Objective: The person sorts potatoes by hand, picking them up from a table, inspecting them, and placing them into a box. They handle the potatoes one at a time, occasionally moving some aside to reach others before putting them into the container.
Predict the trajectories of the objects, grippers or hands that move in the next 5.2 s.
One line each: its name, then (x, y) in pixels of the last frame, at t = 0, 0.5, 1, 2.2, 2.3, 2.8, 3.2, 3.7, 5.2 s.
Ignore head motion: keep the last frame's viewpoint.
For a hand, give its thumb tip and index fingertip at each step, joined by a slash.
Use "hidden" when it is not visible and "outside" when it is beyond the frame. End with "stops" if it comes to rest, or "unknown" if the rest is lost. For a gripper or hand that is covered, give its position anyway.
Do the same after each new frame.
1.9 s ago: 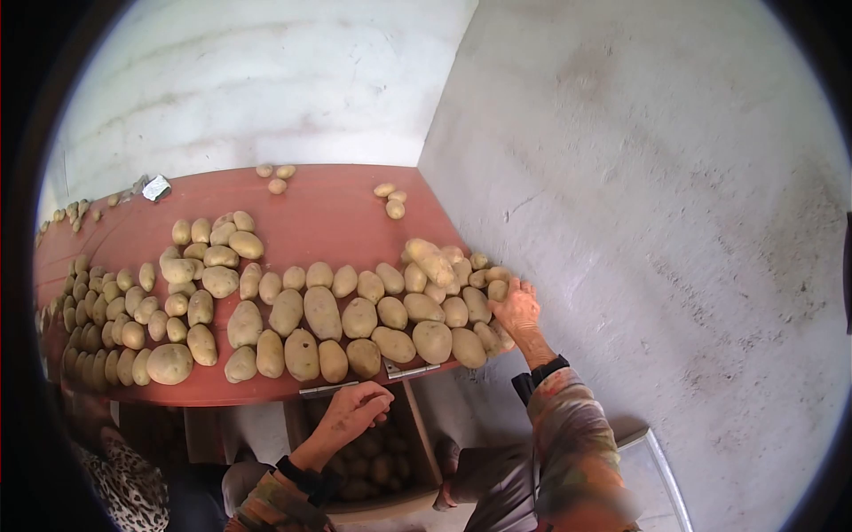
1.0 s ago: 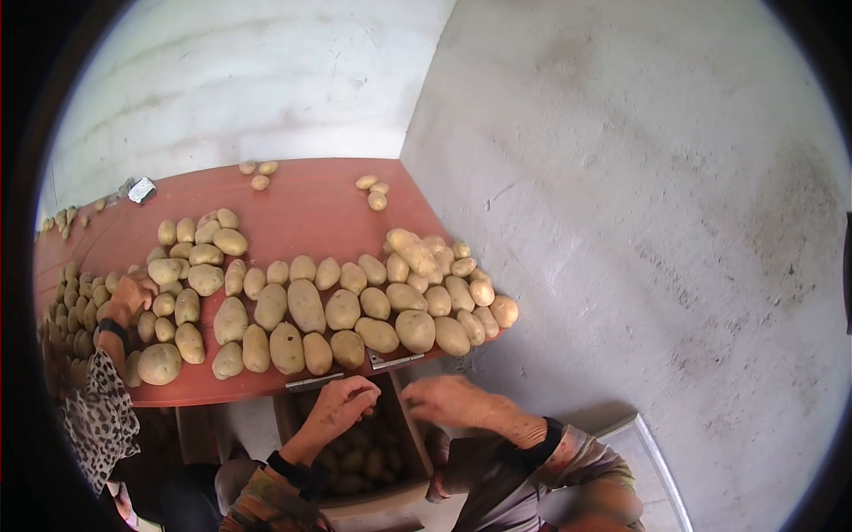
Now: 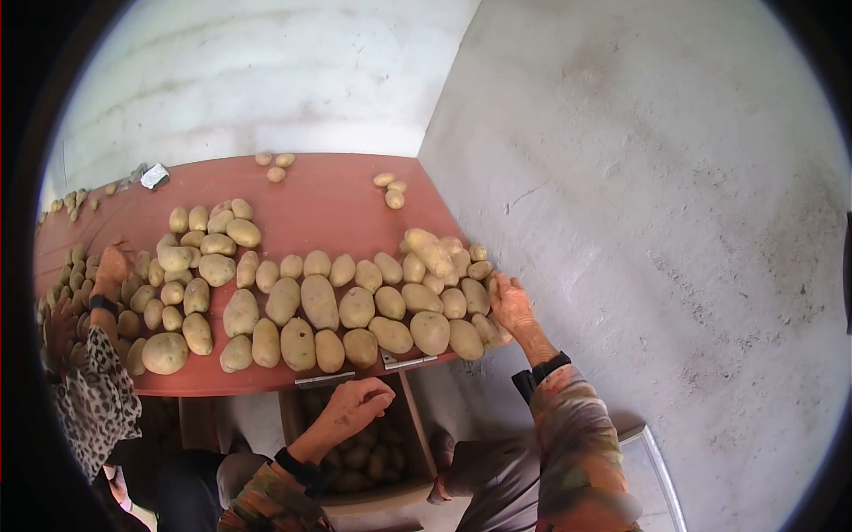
small oval potato: (494, 286) (411, 421) hidden hidden hidden hidden hidden hidden hidden
long yellow potato: (430, 253) (430, 253) (430, 253) (439, 248) (448, 254) (405, 410) (389, 415) (396, 412) hidden
left hand: (389, 400)/(391, 399) (391, 400)/(392, 398) (390, 403)/(391, 401) (387, 403)/(386, 399) (388, 402)/(387, 399) (376, 393)/(376, 390) (388, 398)/(384, 394) (388, 403)/(384, 399) (387, 411)/(381, 401)
right hand: (492, 299)/(496, 274) (417, 431)/(397, 401) (429, 363)/(423, 341) (432, 268)/(449, 240) (447, 264)/(458, 244) (418, 416)/(403, 391) (397, 429)/(395, 403) (399, 424)/(391, 403) (388, 401)/(386, 388)

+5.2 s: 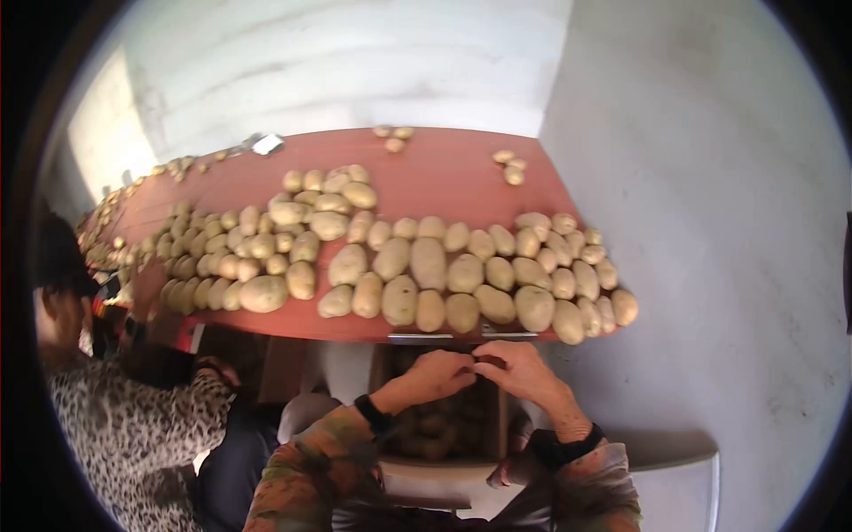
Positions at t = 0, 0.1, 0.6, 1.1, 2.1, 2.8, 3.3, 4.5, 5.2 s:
oval tan potato: (430, 310) (430, 310) (430, 310) (430, 310) (430, 310) (430, 310) (430, 310) (429, 303) (460, 421)
left hand: (473, 378)/(470, 369) (473, 378)/(470, 368) (468, 376)/(462, 369) (469, 388)/(465, 382) (492, 515)/(489, 508) (493, 514)/(491, 506) (510, 487)/(509, 479) (477, 338)/(472, 293) (474, 441)/(467, 407)
right hand: (476, 367)/(477, 355) (477, 364)/(478, 352) (458, 364)/(458, 351) (450, 346)/(449, 336) (474, 343)/(475, 339) (485, 343)/(486, 338) (487, 362)/(492, 357) (492, 342)/(498, 339) (490, 334)/(498, 330)

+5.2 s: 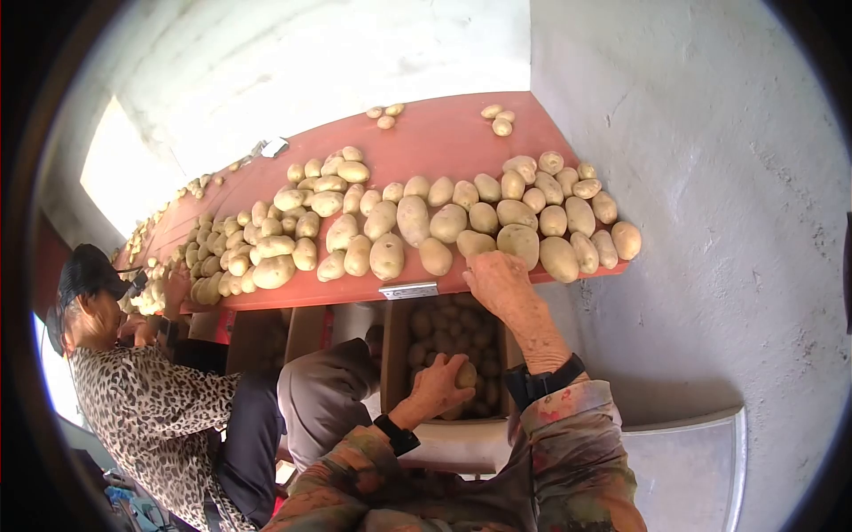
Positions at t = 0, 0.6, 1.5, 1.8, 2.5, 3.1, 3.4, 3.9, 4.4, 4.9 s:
round brownish potato: (435, 257) (435, 257) (435, 257) (418, 266) (434, 306) hidden hidden hidden hidden hidden
large potato with dark spot: (387, 257) (387, 257) (387, 257) (387, 257) (387, 257) (387, 257) (387, 257) (387, 257) (394, 258) (419, 254)
left hand: (472, 393)/(465, 358) (459, 379)/(453, 361) (393, 248)/(400, 246) (400, 260)/(409, 260) (390, 258)/(400, 257) (396, 260)/(405, 260) (408, 276)/(416, 276) (371, 268)/(357, 240) (390, 283)/(380, 242) (402, 286)/(405, 249)
right hand: (466, 275)/(476, 271) (477, 289)/(484, 282) (441, 269)/(446, 248) (424, 280)/(415, 249) (437, 322)/(431, 297) (467, 370)/(458, 350) (457, 356)/(456, 344) (434, 350)/(434, 332) (411, 290)/(416, 272) (412, 260)/(432, 237)

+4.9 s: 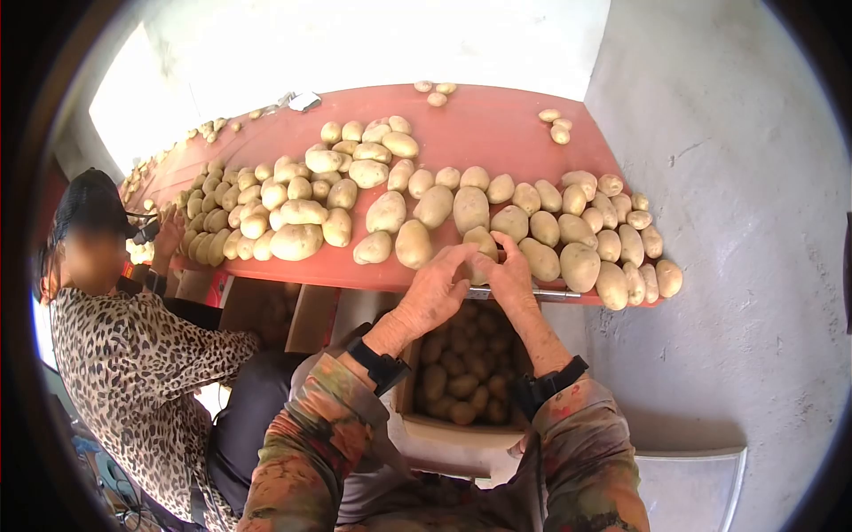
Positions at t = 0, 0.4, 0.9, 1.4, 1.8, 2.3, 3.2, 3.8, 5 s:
large potato with dark spot: (479, 253) (496, 275) (489, 360) hidden hidden hidden hidden hidden hidden
smooth oblong potato: (413, 243) (413, 243) (420, 245) (412, 239) (443, 290) (479, 320) hidden hidden hidden
pale tapered potato: (373, 247) (373, 247) (373, 247) (373, 247) (373, 247) (373, 247) (365, 247) (360, 247) (486, 344)
left hand: (462, 285)/(475, 246) (468, 270)/(482, 250) (429, 266)/(426, 233) (425, 260)/(428, 234) (440, 286)/(450, 270) (484, 315)/(484, 303) (409, 249)/(402, 230) (391, 270)/(382, 240) (464, 279)/(467, 272)
right hand: (472, 257)/(492, 237) (488, 253)/(486, 248) (476, 371)/(475, 350) (504, 361)/(501, 349) (489, 346)/(486, 323) (475, 336)/(479, 307) (509, 352)/(508, 338) (487, 351)/(488, 337) (484, 361)/(484, 341)

